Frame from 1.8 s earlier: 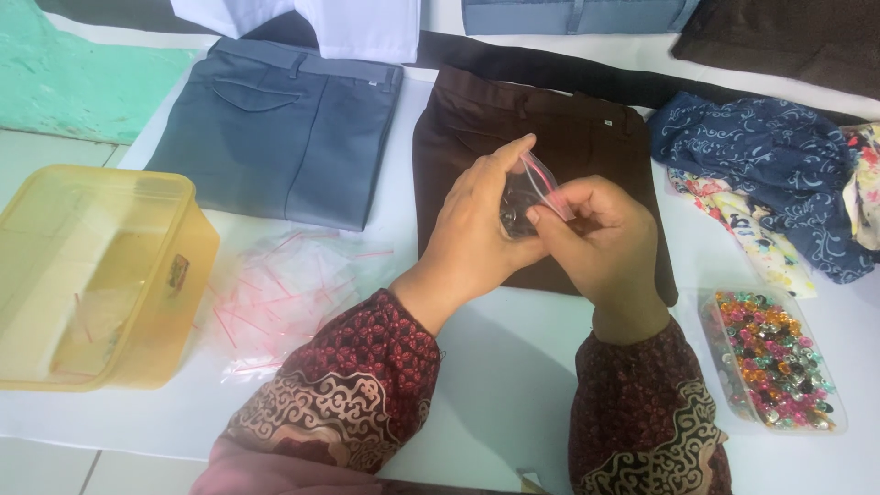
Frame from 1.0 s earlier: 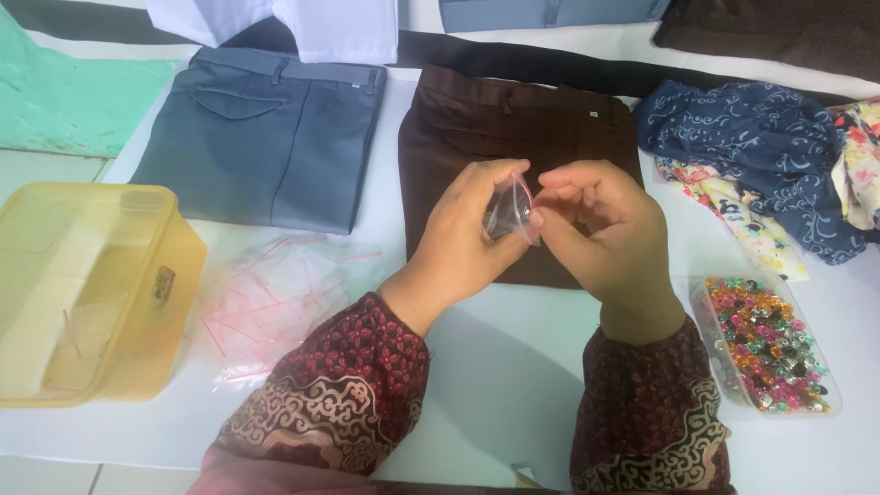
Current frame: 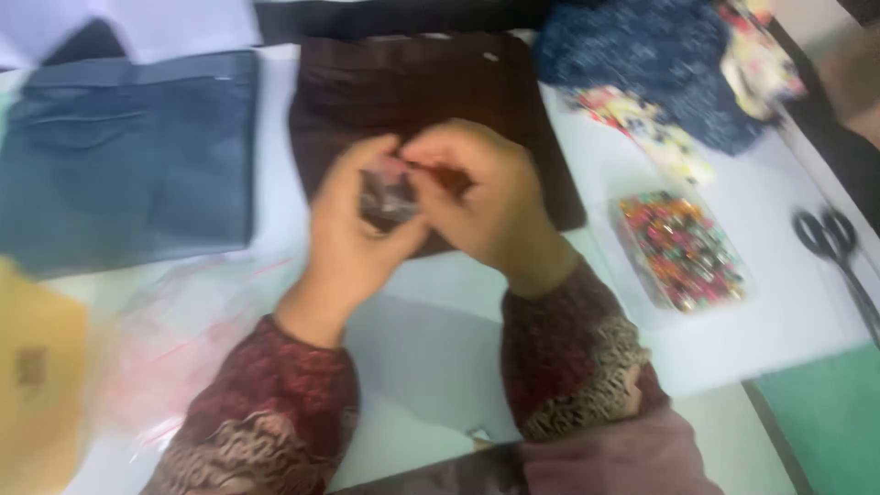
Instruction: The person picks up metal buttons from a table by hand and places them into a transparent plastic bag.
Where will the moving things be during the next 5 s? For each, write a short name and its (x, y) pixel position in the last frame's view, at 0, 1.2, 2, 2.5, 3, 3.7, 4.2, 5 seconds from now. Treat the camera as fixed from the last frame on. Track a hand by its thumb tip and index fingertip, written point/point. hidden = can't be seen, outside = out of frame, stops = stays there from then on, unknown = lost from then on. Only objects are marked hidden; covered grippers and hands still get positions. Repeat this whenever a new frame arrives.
small clear zip bag with metal buttons: (388, 194) (411, 238) (404, 252) (404, 252) (404, 275) (410, 295) (416, 289) (407, 276)
left hand: (425, 218)/(392, 142) (391, 268)/(387, 237) (419, 293)/(415, 261) (404, 289)/(406, 260) (395, 278)/(396, 269) (407, 292)/(410, 279) (398, 280)/(406, 275) (385, 272)/(396, 271)
right hand: (416, 167)/(408, 147) (431, 246)/(434, 248) (407, 288)/(410, 256) (414, 288)/(408, 248) (413, 284)/(411, 264) (418, 278)/(416, 278) (429, 266)/(427, 263) (436, 255)/(433, 254)

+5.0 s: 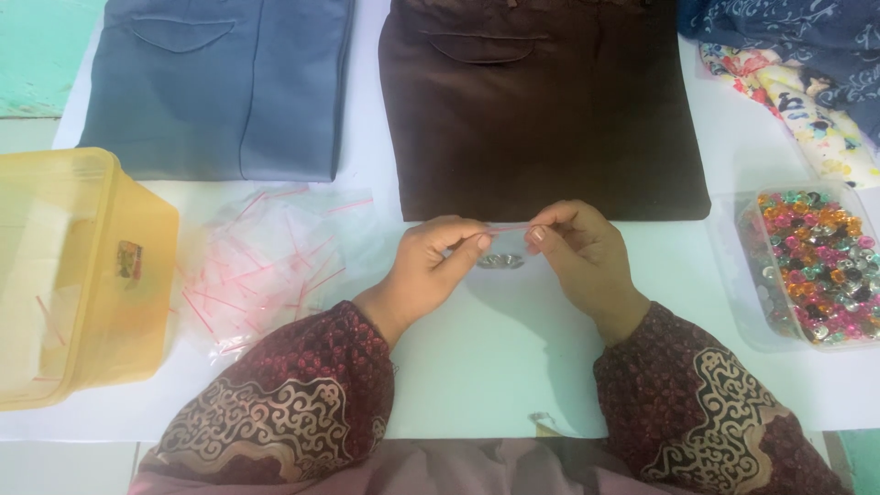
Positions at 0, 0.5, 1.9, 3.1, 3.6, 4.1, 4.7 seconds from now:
small clear zip bag with metal buttons: (505, 245) (499, 244) (501, 246) (502, 241) (504, 245) (502, 263) (501, 268)
left hand: (485, 236)/(497, 237) (480, 234)/(479, 232) (477, 233)/(479, 233) (495, 250)/(507, 244) (496, 248)/(504, 243) stops
right hand: (540, 228)/(535, 226) (538, 232)/(534, 231) (540, 231)/(536, 233) (522, 242)/(527, 216) (506, 258)/(513, 256) (512, 255)/(519, 252) (517, 254)/(518, 251)

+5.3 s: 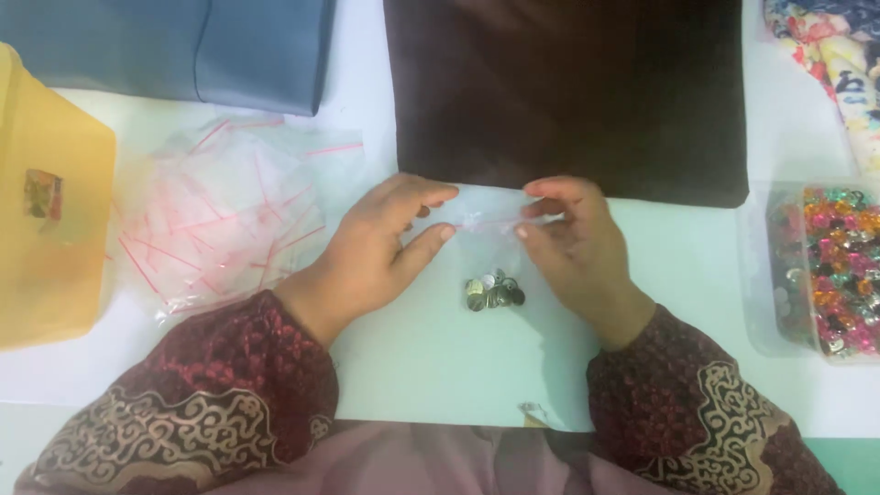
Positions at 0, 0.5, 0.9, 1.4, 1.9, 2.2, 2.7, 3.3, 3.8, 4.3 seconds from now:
small clear zip bag with metal buttons: (490, 261) (494, 254) (492, 253) (488, 254) (491, 256) (491, 256) (491, 256) (495, 264) (492, 265) (498, 234)
left hand: (449, 226)/(454, 190) (475, 285)/(488, 272) (457, 286)/(471, 269) (455, 289)/(476, 274) (446, 277)/(478, 265) (452, 283)/(476, 268) (451, 302)/(478, 272) (449, 303)/(476, 283) (466, 318)/(464, 277) (491, 240)/(495, 229)
right hand: (523, 226)/(537, 191) (504, 318)/(502, 269) (502, 299)/(503, 263) (499, 353)/(479, 250) (513, 346)/(494, 244) (513, 347)/(496, 246) (513, 345)/(497, 240) (506, 340)/(492, 248) (509, 305)/(505, 272) (512, 234)/(516, 223)

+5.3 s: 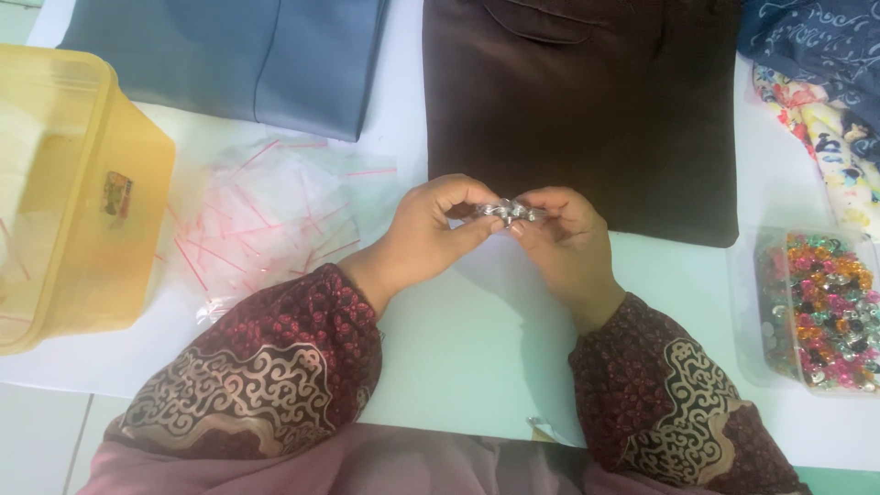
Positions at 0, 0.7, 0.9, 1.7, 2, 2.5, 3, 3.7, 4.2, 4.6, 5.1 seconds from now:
small clear zip bag with metal buttons: (505, 214) (502, 220) (503, 217) (501, 217) (501, 217) (499, 223) (498, 223) (493, 214) (498, 196) (496, 194) (481, 167)
left hand: (500, 222)/(500, 205) (503, 223)/(505, 205) (504, 227)/(506, 204) (499, 230)/(496, 205) (496, 209)/(494, 199) (485, 206)/(486, 200) (489, 221)/(499, 199) (488, 224)/(492, 185) (492, 231)/(503, 179) (481, 235)/(496, 175) (472, 216)/(465, 140)
right hand: (510, 226)/(523, 204) (531, 206)/(529, 197) (532, 206)/(530, 201) (513, 221)/(518, 189) (516, 218)/(520, 190) (522, 214)/(523, 191) (516, 219)/(519, 188) (501, 232)/(513, 181) (493, 248)/(515, 164) (503, 242)/(522, 161) (489, 247)/(513, 193)

